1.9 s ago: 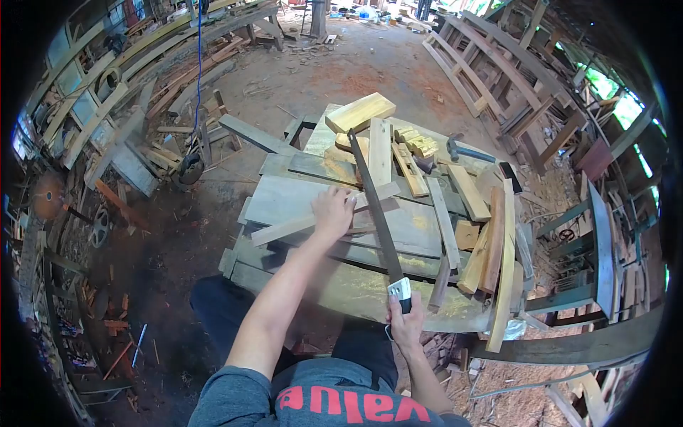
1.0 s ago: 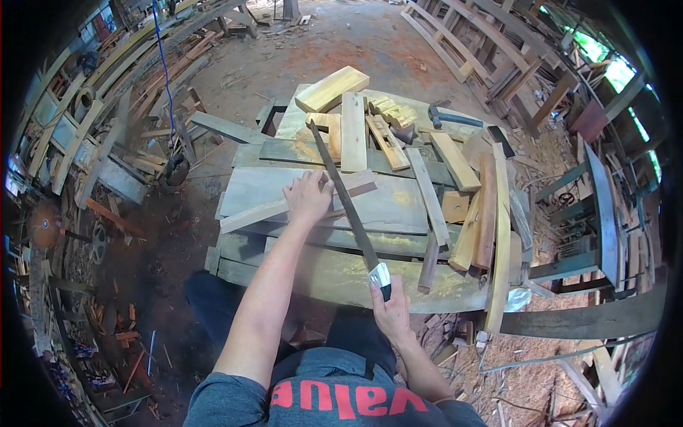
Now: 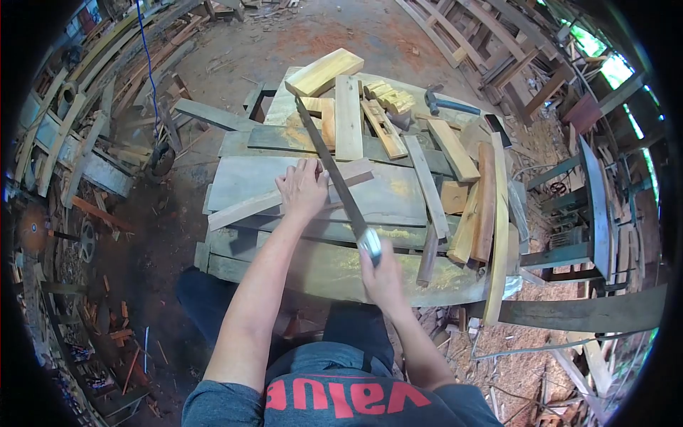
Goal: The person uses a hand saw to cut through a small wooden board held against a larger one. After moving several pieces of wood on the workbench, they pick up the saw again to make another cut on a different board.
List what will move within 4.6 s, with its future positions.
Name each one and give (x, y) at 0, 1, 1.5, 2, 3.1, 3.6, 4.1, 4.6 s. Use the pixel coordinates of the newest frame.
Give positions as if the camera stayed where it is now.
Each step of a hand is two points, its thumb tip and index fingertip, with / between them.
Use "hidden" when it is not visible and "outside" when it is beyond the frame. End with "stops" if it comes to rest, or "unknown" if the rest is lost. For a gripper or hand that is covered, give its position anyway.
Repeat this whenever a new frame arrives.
hand saw: (344, 194) (332, 174) (331, 180) (338, 196) (328, 184) (338, 201) (476, 216) (457, 226)
long pale wooden batten: (291, 194) (289, 194) (287, 193) (290, 198) (282, 196) (275, 221) (275, 218) (279, 208)
left hand: (325, 175)/(317, 172) (324, 173)/(315, 168) (326, 178)/(315, 169) (334, 206)/(323, 176) (322, 194)/(308, 170) (310, 217)/(308, 199) (313, 220)/(311, 189) (308, 216)/(325, 183)
right hand: (363, 253)/(374, 249) (355, 228)/(366, 226) (353, 240)/(366, 234) (355, 253)/(367, 244) (346, 242)/(358, 234) (356, 269)/(366, 266) (457, 263)/(469, 259) (431, 267)/(450, 254)

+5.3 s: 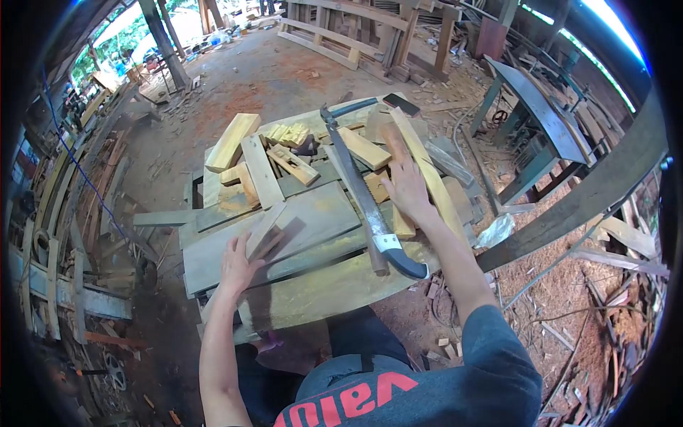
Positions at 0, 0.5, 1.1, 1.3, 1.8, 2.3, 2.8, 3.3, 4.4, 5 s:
long pale wooden batten: (241, 256) (241, 261) (237, 259) (237, 251) (209, 272) (227, 246) (246, 240) (252, 233) (242, 250) (239, 250)
thick yellow wood block: (364, 148) (356, 143) (355, 133) (352, 166) (329, 217) (333, 208) (365, 156) (371, 160) stops
small flat orange-brown wood piece: (377, 186) (377, 186) (377, 186) (339, 203) (241, 248) (258, 230) (277, 231) (277, 231) (266, 247) (266, 246)
left hand: (261, 264)/(247, 233) (261, 262)/(246, 235) (260, 263)/(245, 232) (258, 260)/(241, 232) (219, 253)/(231, 253) (251, 255)/(237, 232) (271, 253)/(256, 217) (271, 250)/(254, 217) (257, 268)/(244, 234) (258, 268)/(244, 232)
right hand: (386, 180)/(393, 163) (364, 159)/(369, 140) (365, 148)/(369, 139) (371, 178)/(360, 168) (347, 250)/(346, 228) (337, 240)/(342, 216) (362, 188)/(373, 168) (400, 210)/(407, 192) (445, 219)/(465, 188) (455, 221)/(463, 193)

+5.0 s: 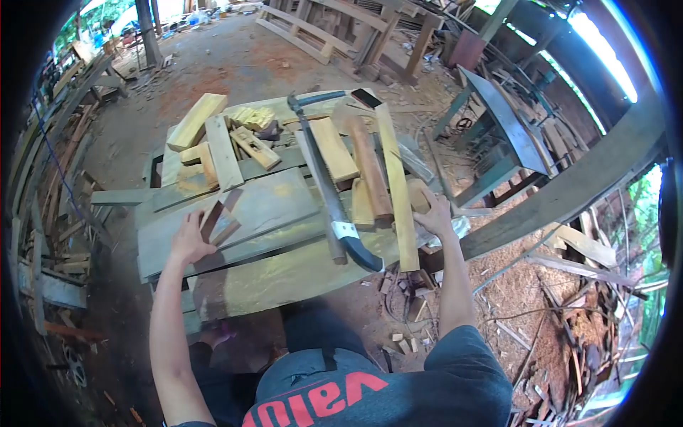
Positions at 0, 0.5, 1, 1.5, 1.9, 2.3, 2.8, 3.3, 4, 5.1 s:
hand saw: (328, 194) (328, 194) (328, 194) (328, 194) (328, 194) (328, 194) (328, 194) (327, 190) (339, 186) (290, 209)
long thin yellow slat: (398, 184) (398, 184) (398, 168) (397, 174) (399, 180) stops
short brown wood offcut: (419, 196) (449, 201) (381, 152) stops
right hand: (413, 215)/(423, 189) (465, 208)/(449, 206) (372, 164)/(395, 147) (370, 161)/(390, 150) (416, 173)/(428, 163) (411, 182)/(422, 170) (368, 201)/(374, 188) (334, 242)/(355, 220) (357, 238)/(361, 229) (325, 271)/(325, 257)

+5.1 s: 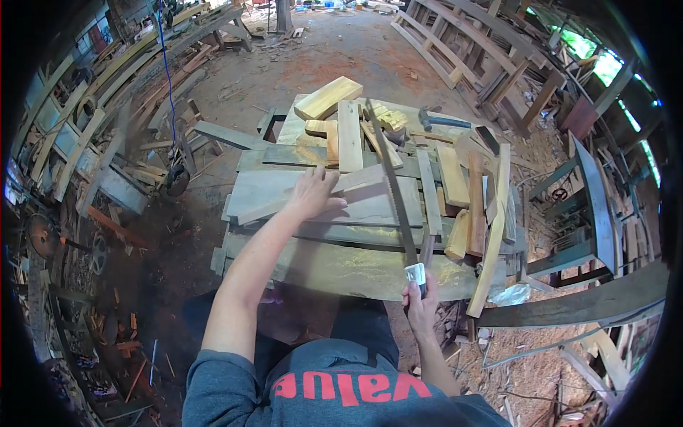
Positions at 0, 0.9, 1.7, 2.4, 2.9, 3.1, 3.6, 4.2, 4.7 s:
hand saw: (400, 213) (347, 209) (341, 215) (334, 194) (331, 189) (340, 213) (334, 197) (331, 188) (333, 195)
long pale wooden batten: (309, 195) (294, 200) stops
left hand: (342, 205)/(334, 178) (324, 182)/(320, 180) (323, 182)/(318, 179) stops
right hand: (412, 281)/(415, 269) (369, 265)/(367, 261) (354, 270)/(365, 258) (342, 246)/(354, 239) (342, 241)/(354, 235) (353, 267)/(367, 262) (346, 247)/(358, 242) (342, 235)/(354, 230) (349, 245)/(360, 241)

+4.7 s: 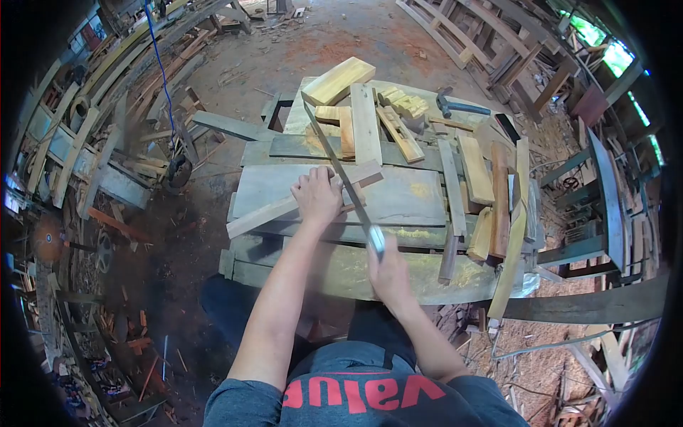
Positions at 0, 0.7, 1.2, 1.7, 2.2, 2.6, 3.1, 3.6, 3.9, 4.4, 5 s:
hand saw: (350, 192) (346, 182) (362, 216) (364, 222) (361, 218) (361, 213) (359, 222) (349, 192) (360, 218) (359, 214) (359, 212)
right hand: (371, 252)/(383, 247) (362, 237)/(376, 231) (377, 280)/(387, 267) (378, 280)/(390, 273) (379, 281)/(393, 276) (379, 273)/(392, 268) (378, 287)/(390, 272) (367, 251)/(379, 246) (378, 276)/(390, 270) (378, 272)/(391, 266) (379, 269)/(392, 266)

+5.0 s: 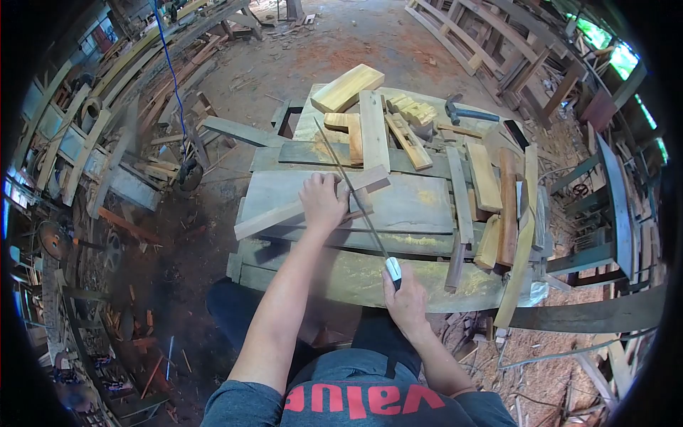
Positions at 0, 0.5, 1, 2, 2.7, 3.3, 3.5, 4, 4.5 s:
hand saw: (366, 219) (357, 196) (353, 189) (359, 199) (352, 184) (356, 189) (370, 223) (369, 230) (365, 224)
right hand: (385, 275)/(398, 273) (376, 253)/(390, 249) (372, 240)/(384, 237) (379, 255)/(391, 252) (364, 239)/(379, 234) (373, 246)/(386, 239) (385, 285)/(399, 279) (384, 291)/(397, 285) (379, 284)/(390, 275)

